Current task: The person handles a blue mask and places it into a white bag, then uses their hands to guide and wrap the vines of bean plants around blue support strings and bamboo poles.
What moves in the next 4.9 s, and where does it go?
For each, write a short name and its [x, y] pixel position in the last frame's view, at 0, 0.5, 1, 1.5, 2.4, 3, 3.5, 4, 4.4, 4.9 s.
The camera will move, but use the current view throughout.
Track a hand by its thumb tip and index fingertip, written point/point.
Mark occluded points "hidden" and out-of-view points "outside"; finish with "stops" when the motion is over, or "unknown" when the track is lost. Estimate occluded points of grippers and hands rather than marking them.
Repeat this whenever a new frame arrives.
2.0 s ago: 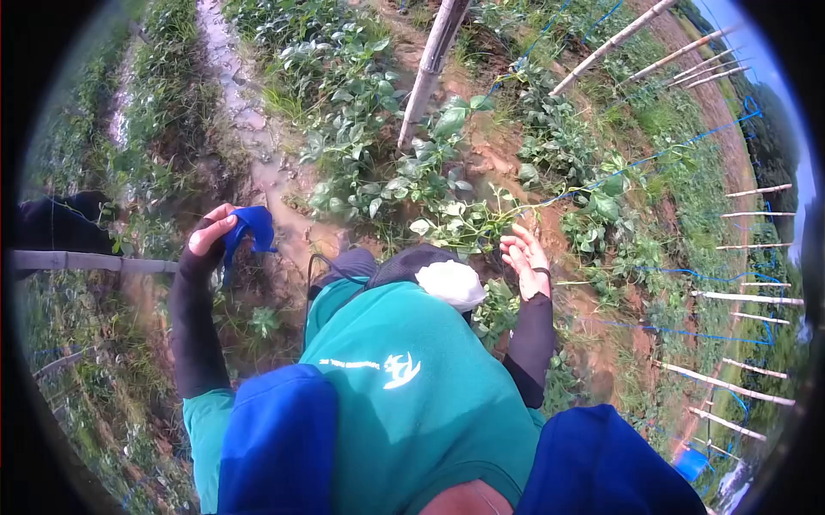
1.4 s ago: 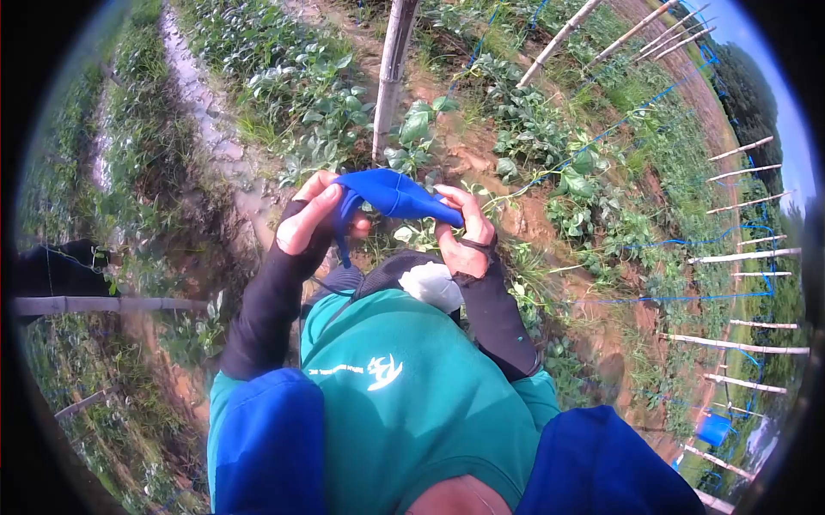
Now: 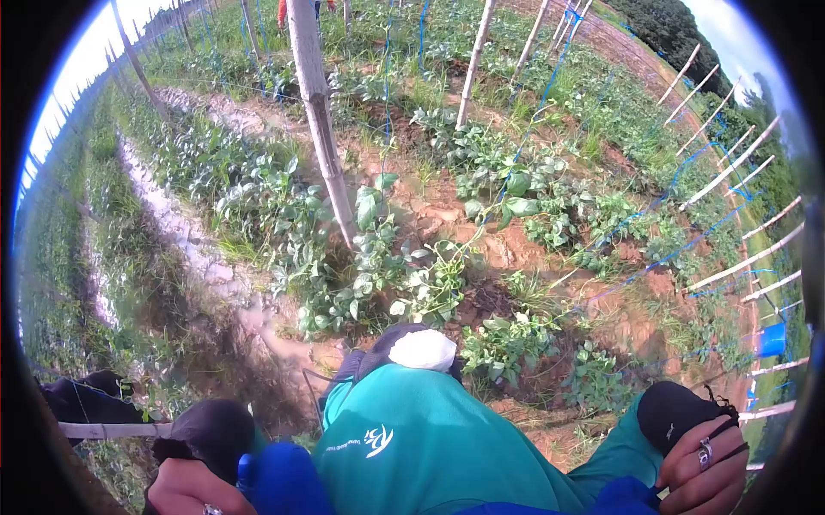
leafy bean vine: [329, 299] [329, 299] [329, 299] [329, 299] [329, 299] [320, 274] [350, 279] [335, 277] [329, 268] [337, 280]

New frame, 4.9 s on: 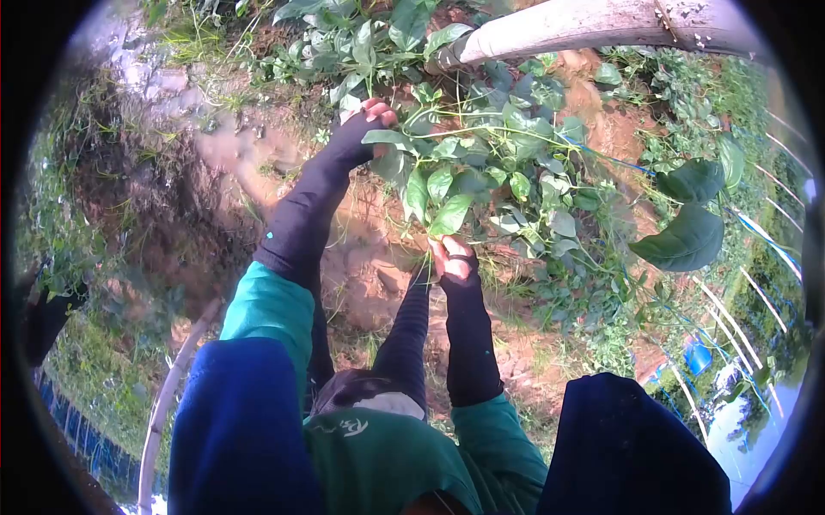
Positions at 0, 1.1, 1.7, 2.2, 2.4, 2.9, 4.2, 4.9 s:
leafy bean vine: [425, 167] [392, 157] [419, 153] [398, 147] [355, 141] [403, 148] [385, 131] [387, 137]
left hand: [385, 132]/[388, 117] [243, 168]/[268, 182] [362, 118]/[366, 111] [351, 121]/[367, 114] [322, 137]/[331, 124] [406, 219]/[417, 204] [356, 111]/[366, 112] [334, 122]/[326, 107]
right hand: [436, 241]/[436, 236] [442, 238]/[442, 233] [445, 244]/[441, 239] [434, 242]/[431, 237] [420, 232]/[419, 226] [471, 271]/[470, 260] [404, 204]/[401, 200] [399, 215]/[399, 209]

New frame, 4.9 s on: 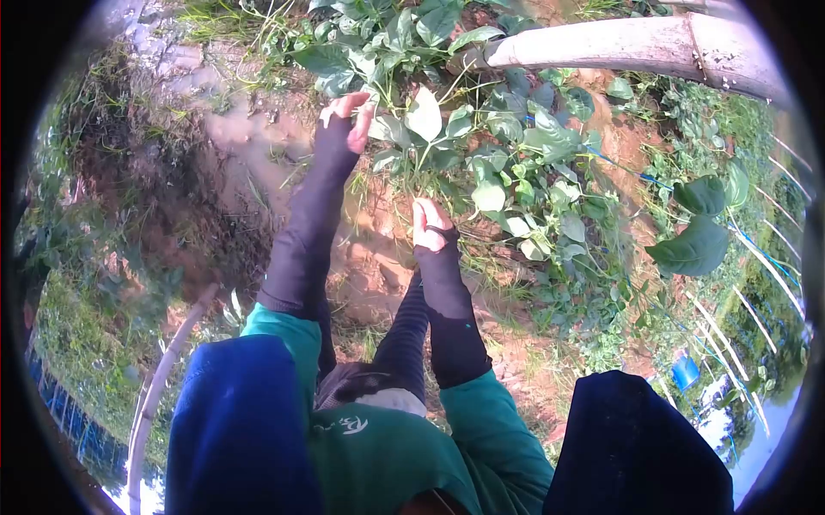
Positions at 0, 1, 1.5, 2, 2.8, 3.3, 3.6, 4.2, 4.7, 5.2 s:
leafy bean vine: [415, 131] [400, 137] [378, 130] [368, 116] [359, 130] [332, 125] [351, 125] [420, 139] [401, 120] [344, 93]
long thin bean vine: hidden hidden hidden [459, 143] [450, 162] [471, 169] [461, 166] hidden hidden [432, 115]
left hand: [365, 111]/[358, 96] [385, 181]/[389, 185] [356, 188]/[360, 187] [340, 187]/[358, 172] [331, 211]/[341, 173] [280, 181]/[289, 152] [320, 207]/[332, 175] [405, 240]/[406, 233] [356, 161]/[377, 160] [302, 151]/[312, 132]
right hand: [421, 209]/[420, 204] [408, 217]/[407, 212] [383, 255]/[382, 250] [455, 153]/[455, 144] [456, 188]/[448, 191] [503, 208]/[497, 207] [475, 205]/[480, 193] [411, 202]/[410, 198] [389, 221]/[390, 208] [423, 137]/[425, 132]

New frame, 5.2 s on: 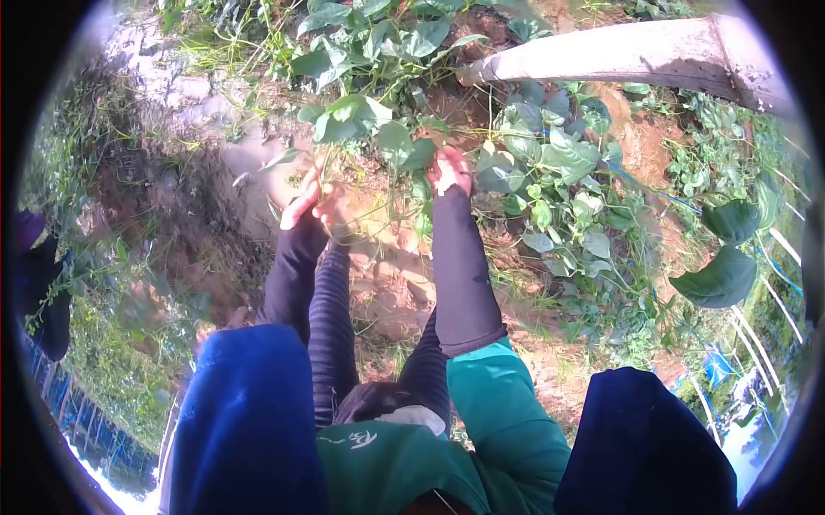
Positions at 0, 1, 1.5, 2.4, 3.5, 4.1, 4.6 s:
leafy bean vine: [351, 122] [349, 142] [361, 140] [412, 178] [388, 179] [408, 187] [413, 201]
long thin bean vine: [445, 135] [488, 202] [518, 179] hidden hidden hidden [497, 204]
left hand: [312, 191]/[321, 169] [323, 211]/[317, 186] [326, 227]/[317, 195] [387, 176]/[389, 166] [273, 151]/[261, 151] [412, 209]/[403, 203] [371, 276]/[367, 264]
right hand: [438, 158]/[440, 152] [554, 271]/[562, 272] [542, 192]/[564, 167] [424, 204]/[427, 197] [453, 219]/[450, 220] [416, 241]/[417, 235] [472, 245]/[488, 225]

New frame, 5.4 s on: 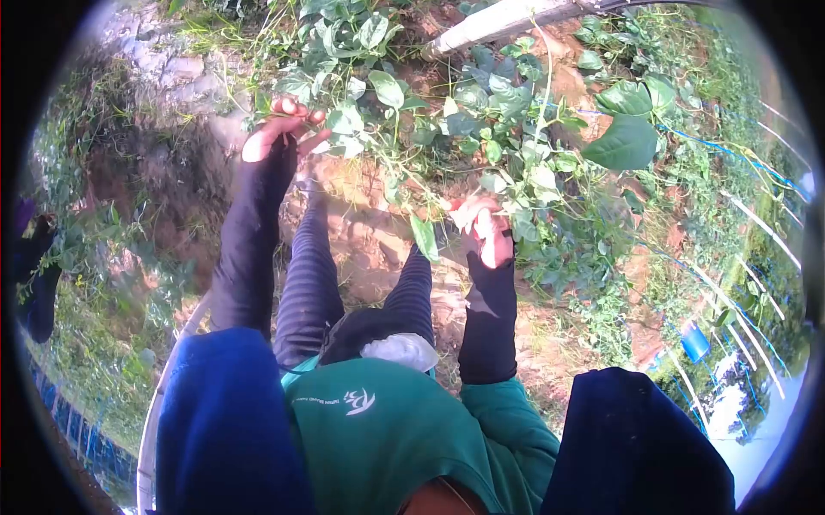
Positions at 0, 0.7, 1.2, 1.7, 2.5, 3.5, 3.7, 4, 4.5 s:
leafy bean vine: [367, 122] [384, 136] [384, 149] [367, 139] [421, 125] [324, 122] [292, 106] [340, 100] [375, 140]
long thin bean vine: [496, 174] [476, 195] [484, 199] [503, 158] [528, 199] [473, 177] [484, 187] [479, 220] [474, 223]
left hand: [294, 121]/[294, 109] [340, 108]/[343, 107] [381, 196]/[393, 185] [545, 208]/[563, 192] [421, 196]/[425, 173] [257, 206]/[261, 194] [157, 148]/[164, 146] [246, 120]/[252, 115] [392, 189]/[398, 186]
right hand: [475, 214]/[459, 216] [490, 210]/[466, 189] [540, 233]/[521, 212] [401, 288]/[394, 275] [641, 269]/[636, 234] [540, 209]/[528, 195] [553, 237]/[545, 224] [562, 273]/[553, 257] [553, 284]/[543, 264]

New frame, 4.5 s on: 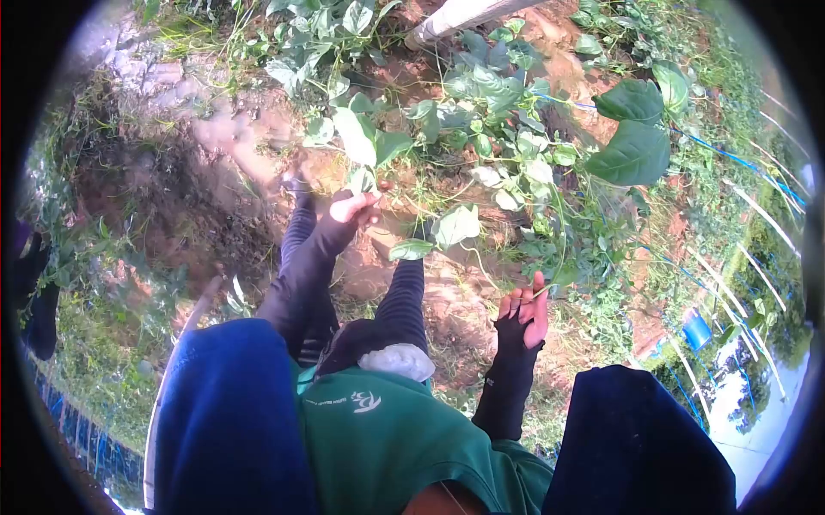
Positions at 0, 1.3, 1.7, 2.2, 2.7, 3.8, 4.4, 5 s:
leafy bean vine: [355, 139] [265, 136] [264, 81] [312, 86] stops
long thin bean vine: [462, 229] [429, 172] [485, 203] [464, 204] [459, 188] [445, 177] [439, 197] [451, 198]
left hand: [370, 196]/[378, 191] [285, 194]/[305, 181] [122, 42]/[119, 32] [416, 87]/[418, 85] [450, 118]/[455, 111] [415, 199]/[428, 188] [421, 219]/[439, 213] [472, 59]/[463, 50]
right hand: [547, 294]/[537, 273] [353, 222]/[335, 196] [545, 253]/[531, 247] [517, 298]/[510, 291] [492, 305]/[487, 298] [498, 182]/[487, 171] [467, 225]/[467, 211] [477, 285]/[474, 277]

